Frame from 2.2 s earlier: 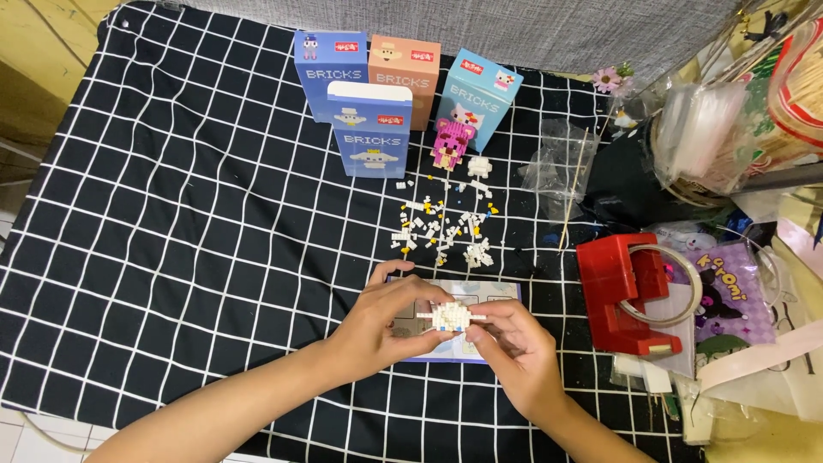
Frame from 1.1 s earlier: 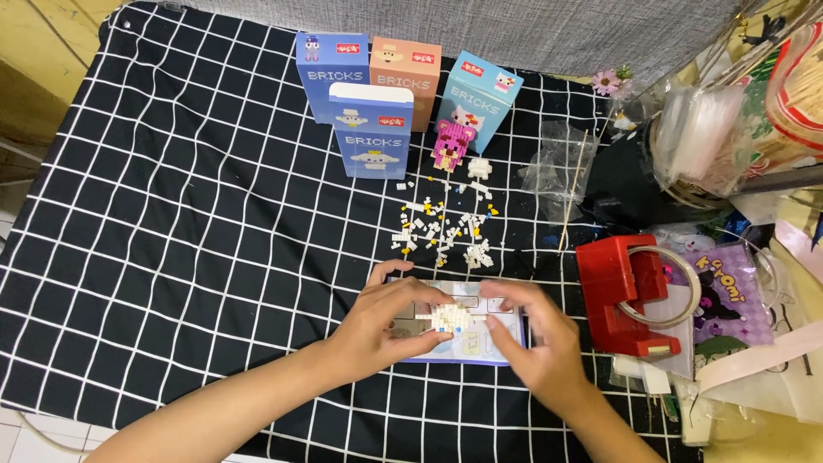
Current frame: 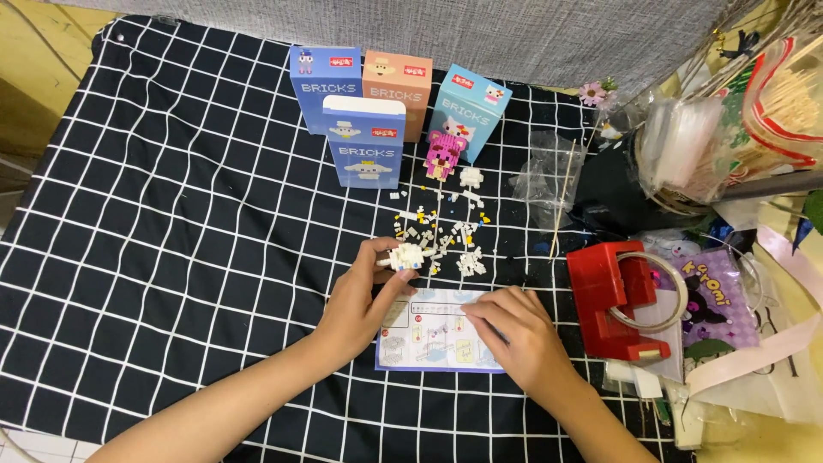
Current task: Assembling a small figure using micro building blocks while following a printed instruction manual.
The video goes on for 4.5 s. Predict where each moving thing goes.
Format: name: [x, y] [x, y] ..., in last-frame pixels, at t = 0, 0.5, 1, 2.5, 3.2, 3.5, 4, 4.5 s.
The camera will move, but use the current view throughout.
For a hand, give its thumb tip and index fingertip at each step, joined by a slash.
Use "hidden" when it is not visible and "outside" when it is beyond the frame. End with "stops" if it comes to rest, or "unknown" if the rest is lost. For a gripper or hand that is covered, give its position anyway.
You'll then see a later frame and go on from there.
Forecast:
partly built white micro-block figure: [406, 257] [408, 256] [407, 255] [432, 290] [441, 309] stops
left hand: [408, 276]/[401, 251] [408, 276]/[405, 246] [408, 276]/[406, 246] [429, 311]/[432, 276] [440, 329]/[441, 302] stops
right hand: [473, 321]/[464, 310] [491, 287]/[478, 275] [485, 284]/[480, 277] [495, 302]/[488, 292] [461, 331]/[449, 312] [456, 328]/[453, 311] [457, 327]/[453, 315] [456, 326]/[463, 286]

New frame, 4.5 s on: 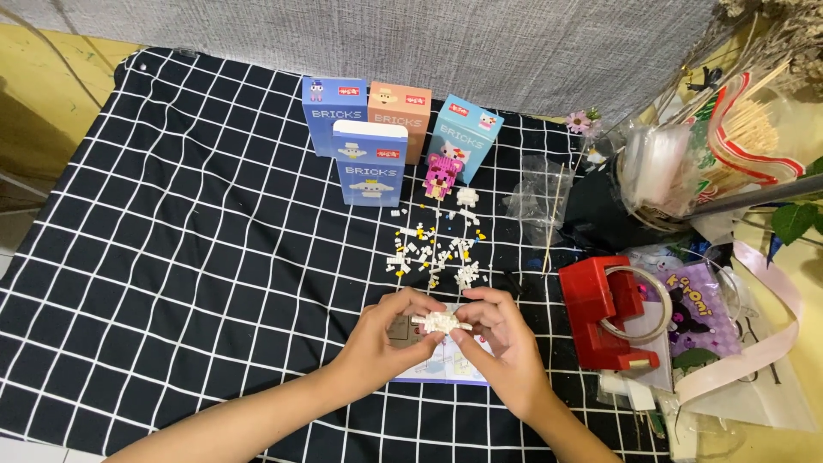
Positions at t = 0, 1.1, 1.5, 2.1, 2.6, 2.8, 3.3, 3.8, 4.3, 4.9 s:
partly built white micro-block figure: [441, 323] [445, 321] [443, 324] [450, 344] [452, 353] [453, 352] [459, 360] [450, 330] [447, 319] [438, 309]
left hand: [443, 337]/[446, 313] [448, 346]/[452, 310] [446, 346]/[444, 312] [454, 364]/[455, 333] [456, 372]/[459, 345] [457, 374]/[459, 338] [453, 372]/[460, 355] [441, 350]/[449, 337] [444, 340]/[442, 301] [437, 328]/[435, 282]
right hand: [455, 335]/[462, 297] [457, 342]/[455, 310] [457, 350]/[460, 308] [453, 348]/[454, 326] [460, 346]/[451, 335] [452, 354]/[450, 334] [447, 360]/[447, 337] [446, 363]/[455, 311] [464, 342]/[464, 316] [483, 323]/[479, 305]

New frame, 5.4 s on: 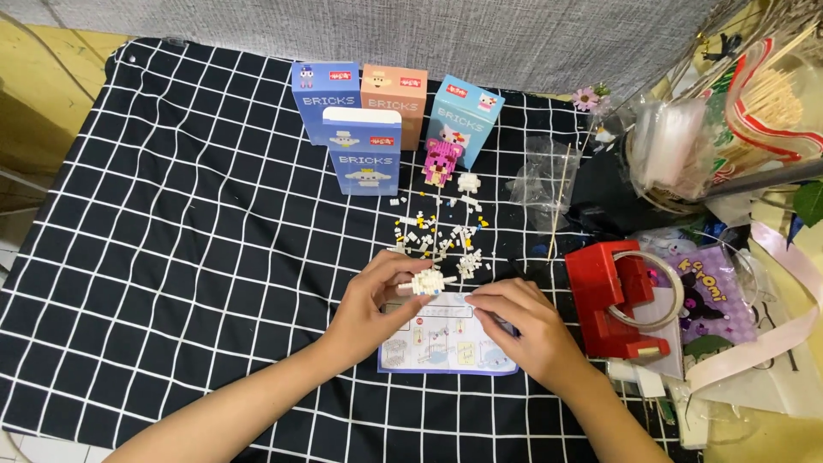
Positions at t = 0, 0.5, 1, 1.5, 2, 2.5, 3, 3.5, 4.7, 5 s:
partly built white micro-block figure: [428, 283] [427, 282] [433, 293] [440, 298] [449, 297] [449, 304] stops
left hand: [427, 300]/[433, 263] [424, 298]/[430, 265] [430, 305]/[438, 275] [436, 313]/[440, 282] [429, 301]/[433, 285] [428, 309]/[433, 299] [427, 309]/[430, 268] [429, 303]/[436, 293] stops
right hand: [477, 317]/[466, 301] [480, 295]/[474, 293] [480, 293]/[472, 288] [473, 303]/[468, 289] [481, 298]/[475, 292] [480, 304]/[474, 300] stops

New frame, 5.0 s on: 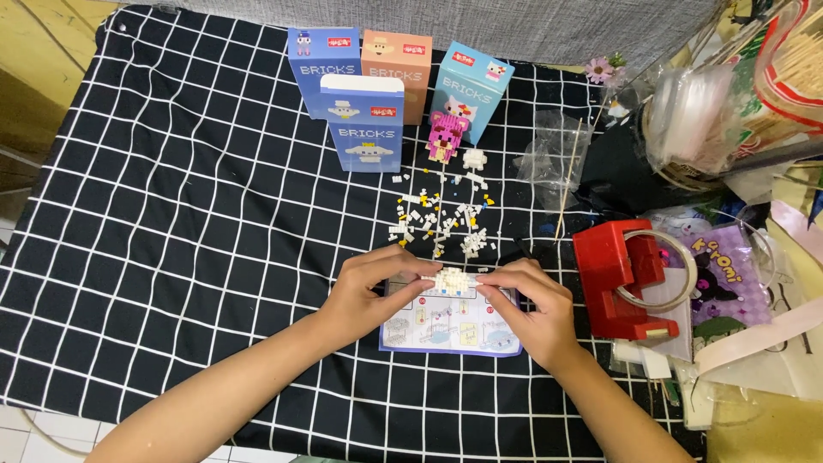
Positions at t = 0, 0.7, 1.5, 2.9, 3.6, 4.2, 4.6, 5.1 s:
partly built white micro-block figure: [451, 280] [449, 273] [440, 313] [440, 313] [418, 314] [448, 318] [449, 339] [448, 331]
printed instruction sheet with purple border: [450, 315] [450, 315] [453, 315] [419, 310] stops
left hand: [431, 284]/[441, 271] [423, 276]/[432, 264] [424, 354]/[439, 288] [399, 356]/[426, 282] [399, 313]/[421, 281] [439, 322]/[448, 290] [433, 331]/[445, 314] [434, 329]/[446, 309]
right hand: [484, 289]/[477, 279] [520, 271]/[511, 262] [505, 366]/[496, 335] [478, 367]/[465, 332] [482, 352]/[468, 327] [454, 320]/[457, 290] [466, 333]/[460, 312] [466, 329]/[460, 308]

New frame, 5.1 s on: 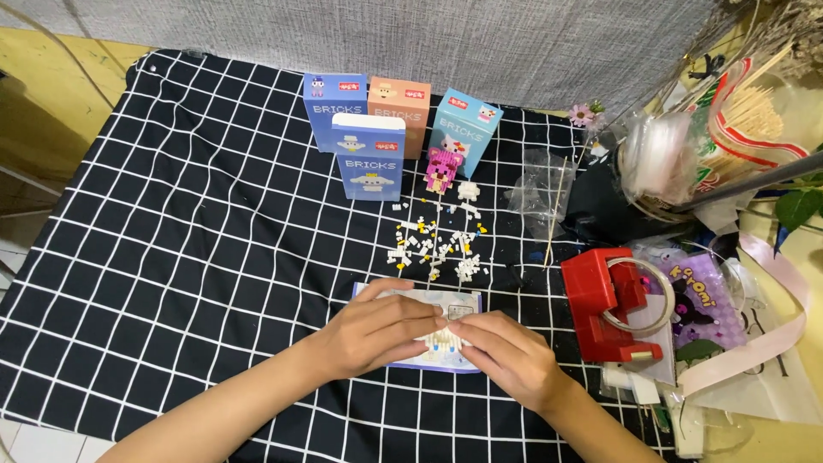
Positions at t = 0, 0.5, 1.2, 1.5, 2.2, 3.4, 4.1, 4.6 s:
partly built white micro-block figure: [442, 340] [444, 333] [401, 302] [386, 304] [390, 307] stops
left hand: [430, 344]/[441, 324] [438, 335]/[438, 329] [389, 315]/[397, 309] [378, 315]/[389, 306] [386, 326]/[399, 300] [437, 393]/[458, 358] [432, 399]/[456, 362] [427, 404]/[449, 364]
right hand: [459, 346]/[454, 325] [449, 343]/[446, 329] [468, 336]/[460, 321] [463, 351]/[450, 335] [467, 355]/[460, 328] [480, 301]/[474, 288] [485, 293]/[481, 280] [490, 279]/[483, 267]

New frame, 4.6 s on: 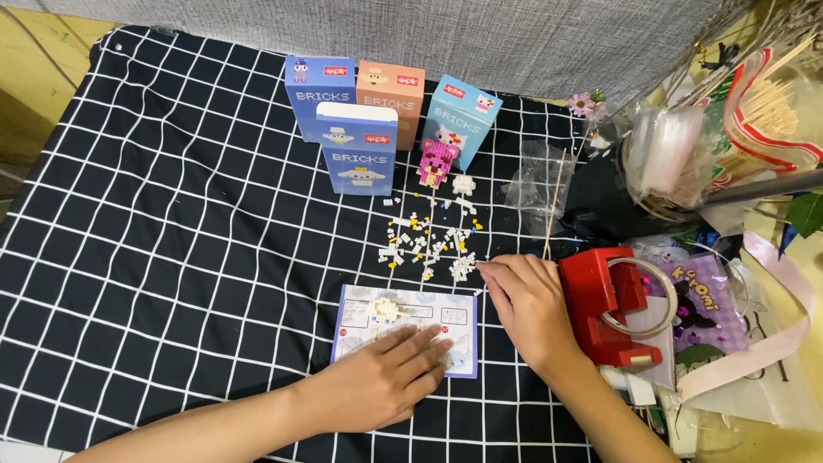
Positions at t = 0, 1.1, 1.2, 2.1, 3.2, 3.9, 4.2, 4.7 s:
right hand: [485, 279]/[478, 267] [415, 246]/[418, 245] [405, 238]/[407, 236] [412, 242]/[401, 244] [428, 318]/[421, 311] [475, 279]/[464, 260] [481, 277]/[473, 272] [473, 281]/[457, 262]

